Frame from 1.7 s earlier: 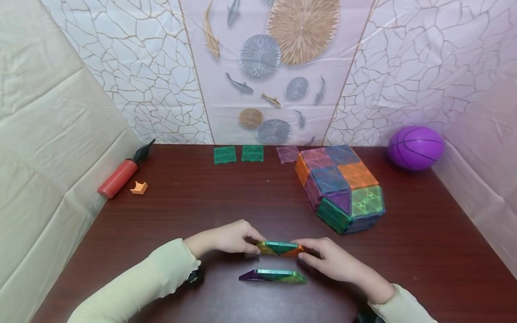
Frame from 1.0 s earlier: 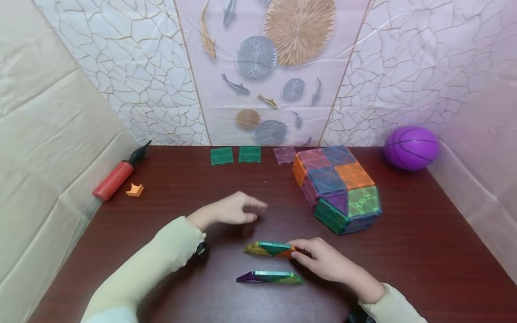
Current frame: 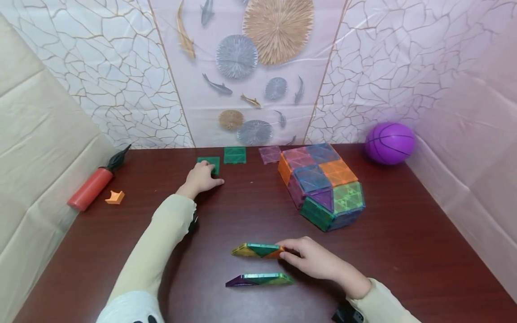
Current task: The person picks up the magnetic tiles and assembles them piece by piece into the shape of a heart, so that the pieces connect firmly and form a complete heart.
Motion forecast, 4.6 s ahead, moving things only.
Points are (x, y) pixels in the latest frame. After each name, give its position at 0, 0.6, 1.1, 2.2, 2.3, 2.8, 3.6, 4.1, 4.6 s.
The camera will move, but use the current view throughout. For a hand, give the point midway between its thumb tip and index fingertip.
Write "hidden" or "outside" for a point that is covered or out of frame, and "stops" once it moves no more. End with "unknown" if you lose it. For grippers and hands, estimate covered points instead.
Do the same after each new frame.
yellow, green and orange tile trapezoid: (260, 250) (260, 249) (260, 249) (256, 242) (256, 241) (256, 242) (250, 239) (249, 234) (252, 234)
green square tile: (208, 166) (211, 190) (210, 205) (226, 253) stops
left hand: (225, 173) (224, 192) (224, 200) (238, 247) stops
right hand: (281, 252) (281, 254) (280, 253) (274, 242) (274, 240) (269, 239) (246, 242) (245, 236) (251, 231)

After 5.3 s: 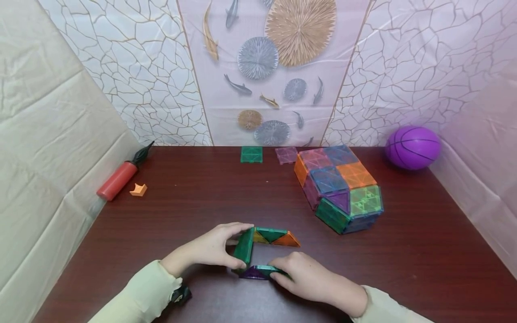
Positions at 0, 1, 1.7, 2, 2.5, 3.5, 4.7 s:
pink square tile: (287, 155) (287, 155) (287, 155) (289, 154) (285, 161) (279, 187) (276, 239)
left hand: (255, 243) (259, 239) (288, 176) (292, 173) (289, 179) (281, 186) (275, 236)
right hand: (273, 276) (275, 273) (285, 278) stops

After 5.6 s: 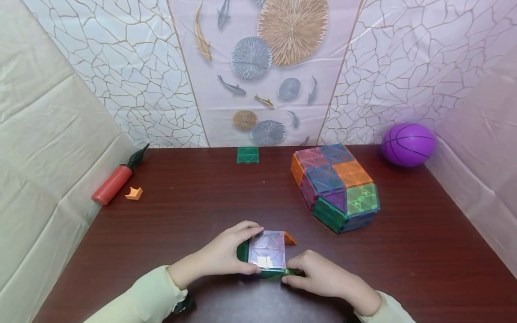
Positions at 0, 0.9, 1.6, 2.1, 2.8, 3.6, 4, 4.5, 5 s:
yellow, green and orange tile trapezoid: (288, 238) (245, 214) (231, 199) (233, 199) (233, 199) (233, 199) (233, 199) hidden hidden
purple and green tile trapezoid: (269, 274) (236, 247) (222, 229) stops
green square tile: (243, 251) (207, 234) (194, 219) stops
green square tile: (248, 154) (248, 154) (246, 155) (255, 175) (262, 201) (257, 201) (245, 208) (242, 211) (244, 213)
pink square tile: (267, 250) (231, 227) (216, 210) (217, 210) (217, 210) (217, 210) (217, 210) (219, 211) (219, 213)
left hand: (268, 247) (231, 228) (216, 212) (217, 212) (217, 212) stops
right hand: (292, 281) (270, 185) (252, 167) (261, 186) (267, 199) (260, 200) (249, 205) (244, 209) (245, 211)

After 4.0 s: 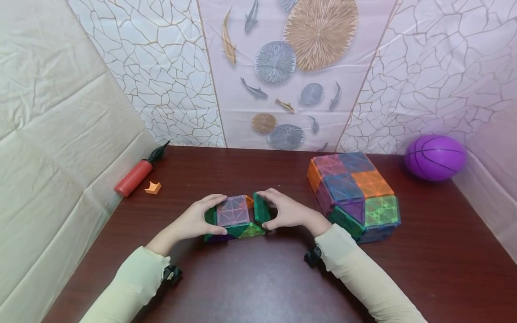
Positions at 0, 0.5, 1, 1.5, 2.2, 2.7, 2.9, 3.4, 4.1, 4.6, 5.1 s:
yellow, green and orange tile trapezoid: (249, 201) hidden hidden hidden hidden (250, 195) (252, 198) (255, 206) (268, 201) (287, 191) (301, 186)
purple and green tile trapezoid: (238, 231) (238, 232) (239, 234) (238, 236) (248, 225) hidden hidden hidden hidden hidden hidden
green square tile: (211, 217) (212, 218) (213, 220) (215, 220) (227, 207) (227, 208) (226, 211) (232, 210) hidden hidden hidden
green square tile: (261, 211) (258, 214) (259, 216) (261, 220) (272, 208) (273, 210) (273, 213) (277, 218) (282, 223) (296, 217) (305, 213)
pink square tile: (233, 211) (234, 212) (235, 214) (236, 216) (249, 206) (249, 212) (249, 217) (253, 226) (257, 218) (275, 209) (286, 202)
left hand: (234, 213) (235, 214) (236, 215) (229, 218) (239, 207) (237, 199) (236, 200) (242, 203) (259, 196) (279, 186) (291, 180)
right hand: (264, 208) (260, 211) (260, 214) (265, 218) (274, 208) (271, 206) (272, 207) (276, 213) (293, 212) (309, 209) (319, 205)

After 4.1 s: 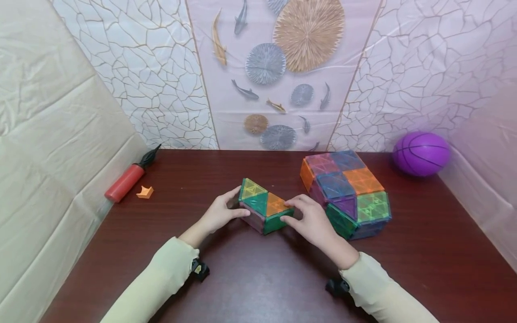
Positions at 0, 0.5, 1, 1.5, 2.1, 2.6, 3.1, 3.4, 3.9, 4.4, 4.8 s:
yellow, green and orange tile trapezoid: (262, 201) (281, 191) (294, 186) (302, 182) (305, 181) (305, 180) (297, 177) (285, 169) (281, 162) stops
green square tile: (276, 223) (290, 216) (299, 212) (304, 208) (308, 208) (311, 208) (299, 203) (276, 190) hidden hidden hidden
pink square tile: (252, 219) (269, 209) (280, 201) (287, 197) (289, 194) hidden hidden hidden hidden hidden hidden
large multicolored magnetic tile assembly: (345, 188) (345, 188) (345, 188) (345, 188) (345, 188) (349, 189) (340, 192) (322, 197) (302, 199) stops
left hand: (253, 196) (272, 186) (284, 180) (293, 175) (294, 173) (299, 192) (298, 196) (282, 181) (271, 171) (254, 200) (267, 218)
right hand: (287, 211) (302, 207) (312, 203) (318, 201) (355, 188) (381, 176) (373, 184) (355, 203) (332, 219) (354, 177) (339, 178)

